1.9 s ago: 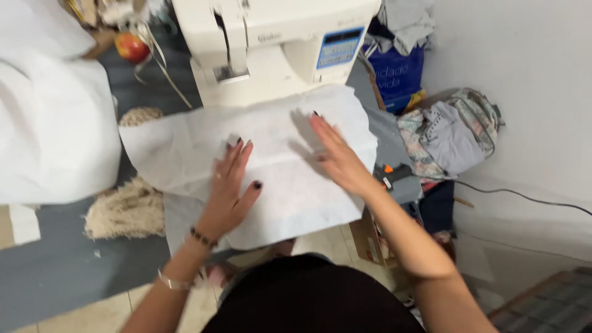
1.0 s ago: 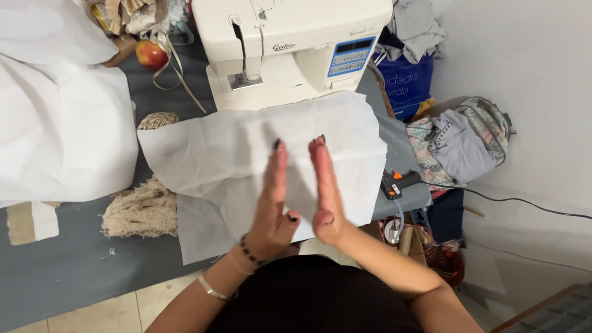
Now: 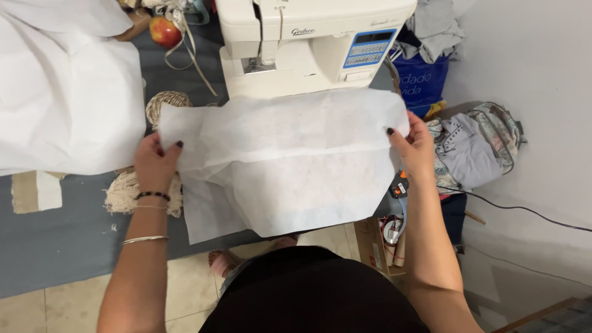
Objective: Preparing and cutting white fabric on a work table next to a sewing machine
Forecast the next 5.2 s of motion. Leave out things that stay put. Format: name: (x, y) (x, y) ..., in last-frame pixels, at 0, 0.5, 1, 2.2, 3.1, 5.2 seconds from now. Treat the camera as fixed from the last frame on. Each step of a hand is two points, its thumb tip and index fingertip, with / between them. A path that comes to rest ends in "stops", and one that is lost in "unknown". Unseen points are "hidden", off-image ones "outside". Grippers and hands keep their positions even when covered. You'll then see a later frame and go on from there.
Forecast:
small white fabric piece: (285, 159) (270, 157) (274, 155) outside outside outside
large white fabric sheet: (67, 88) (67, 88) (67, 88) (67, 88) (67, 88) outside
left hand: (179, 144)/(170, 139) (159, 124)/(150, 136) (168, 148)/(158, 153) outside/(115, 298) outside outside
right hand: (389, 131)/(399, 112) (394, 123)/(397, 127) (390, 136)/(392, 138) (130, 203)/(136, 192) outside outside

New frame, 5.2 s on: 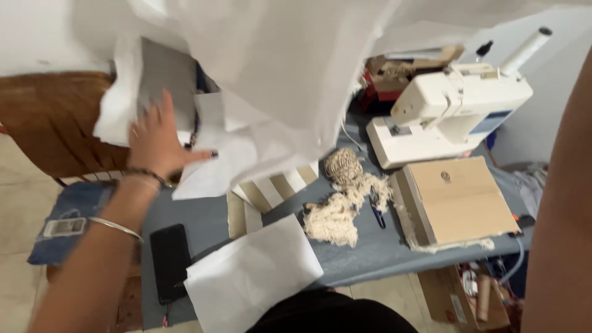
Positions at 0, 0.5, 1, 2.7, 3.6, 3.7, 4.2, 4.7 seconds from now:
large white fabric sheet: (287, 74) (264, 70) (243, 67) (408, 91) (377, 202) (379, 205) (379, 200) (393, 186)
left hand: (217, 156)/(168, 96) (363, 215)/(351, 154) (323, 147)/(303, 140) (358, 108)/(357, 99) (431, 172)/(425, 159) (428, 171)/(412, 162) (393, 176)/(375, 172) (450, 206)/(454, 192)

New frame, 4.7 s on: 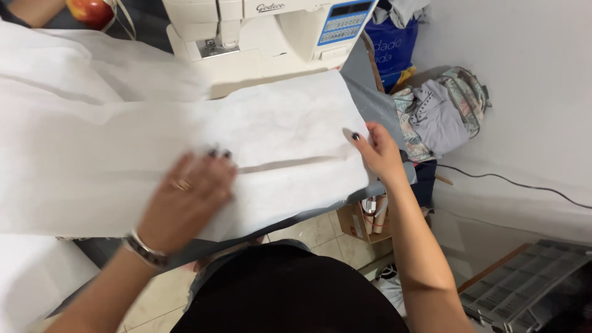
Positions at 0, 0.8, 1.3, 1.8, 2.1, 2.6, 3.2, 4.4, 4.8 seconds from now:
large white fabric sheet: (157, 148) (138, 157) (101, 177) (62, 167) (63, 174) (60, 188) (59, 240) (186, 156) (163, 149)
left hand: (218, 182)/(217, 161) (175, 173)/(154, 163) (191, 159)/(195, 130) (153, 170)/(136, 130) (122, 159)/(109, 132) (178, 248)/(194, 228) outside (200, 147)/(194, 113) (242, 123)/(235, 101)
right hand: (357, 138)/(359, 132) (361, 147)/(362, 149) (341, 206)/(331, 204) (349, 267)/(338, 262) (353, 194)/(345, 170) (329, 213)/(334, 189) (388, 237)/(382, 229) (342, 101)/(349, 104) (330, 86)/(327, 77)

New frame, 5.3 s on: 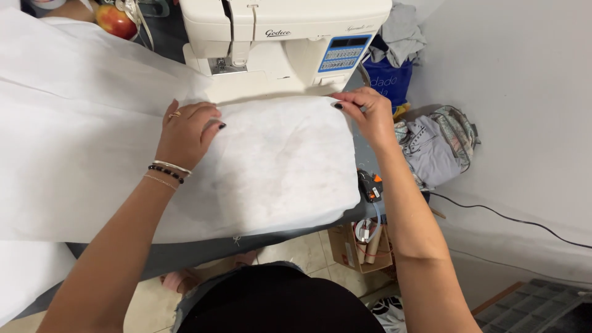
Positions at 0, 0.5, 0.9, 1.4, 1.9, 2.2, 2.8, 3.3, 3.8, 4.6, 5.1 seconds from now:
large white fabric sheet: (148, 148) (144, 155) (162, 156) (153, 154) (143, 150) (144, 142) (151, 142) (168, 138) (167, 130) (154, 138) (141, 150)
left hand: (220, 124)/(219, 111) (218, 165)/(226, 155) (193, 150)/(195, 156) (204, 125)/(201, 127) (204, 131)/(205, 127) (206, 126)/(208, 121) (208, 123)/(206, 128) (206, 125)/(204, 129) (245, 114)/(256, 104) (237, 129)/(237, 117) (206, 133)/(193, 129)
right hand: (338, 103)/(336, 94) (362, 157)/(362, 154) (345, 119)/(350, 131) (331, 104)/(338, 110) (332, 106)/(336, 107) (334, 105)/(337, 107) (328, 102)/(333, 105) (329, 105)/(334, 108) (328, 102)/(333, 105) (339, 108)/(352, 91) (331, 127)/(341, 113)

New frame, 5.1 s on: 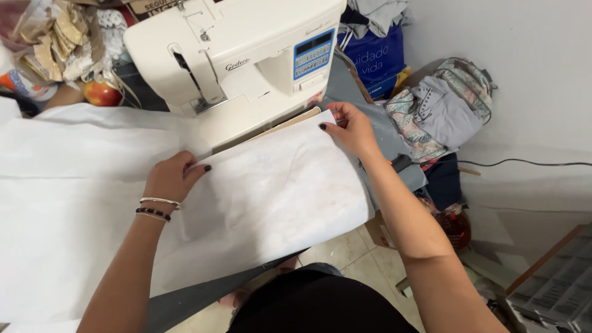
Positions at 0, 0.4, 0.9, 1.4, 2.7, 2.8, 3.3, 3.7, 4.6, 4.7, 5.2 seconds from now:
large white fabric sheet: (153, 203) (154, 205) (157, 205) (161, 205) (150, 205) (145, 204) (148, 204) (160, 207) (194, 208) (202, 207) (253, 199)
left hand: (207, 168)/(195, 167) (206, 167)/(202, 164) (205, 169)/(202, 167) (205, 170)/(206, 170) (206, 165)/(205, 162) (206, 163)/(205, 162) (206, 167)/(205, 167) (241, 162)/(245, 138) (234, 175)/(219, 150) (222, 169)/(209, 159) (250, 156)/(248, 136)
right hand: (322, 126)/(329, 109) (320, 115)/(324, 111) (318, 114)/(317, 109) (321, 115)/(320, 109) (316, 120)/(304, 105) (289, 149)/(276, 125) (293, 146)/(286, 118) (298, 144)/(292, 118) (342, 153)/(346, 143) (351, 169)/(353, 161) (367, 200)/(374, 205)

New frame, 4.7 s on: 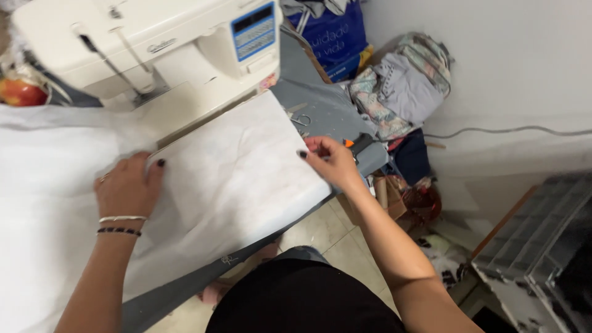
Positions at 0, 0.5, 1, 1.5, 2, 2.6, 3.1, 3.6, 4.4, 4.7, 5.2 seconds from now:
large white fabric sheet: (139, 208) (194, 194) (152, 183) (139, 191) (133, 189) (140, 189) (193, 167) (217, 153) (193, 159) (128, 180) (84, 220)
left hand: (162, 165)/(148, 155) (189, 148)/(185, 127) (270, 145)/(256, 110) (269, 144)/(253, 109) (268, 144)/(249, 106) (282, 133)/(261, 98) (292, 136)/(279, 103) (295, 134)/(281, 100) (290, 137)/(273, 98) (260, 150)/(249, 117) (221, 163)/(189, 131)
right hand: (301, 153)/(303, 144) (321, 183)/(329, 188) (322, 177)/(325, 179) (317, 140)/(314, 133) (268, 88)/(269, 87) (267, 92)/(269, 89) (324, 172)/(323, 165) (326, 179)/(328, 183) (319, 149)/(316, 127) (274, 141)/(266, 123) (227, 138)/(218, 102)

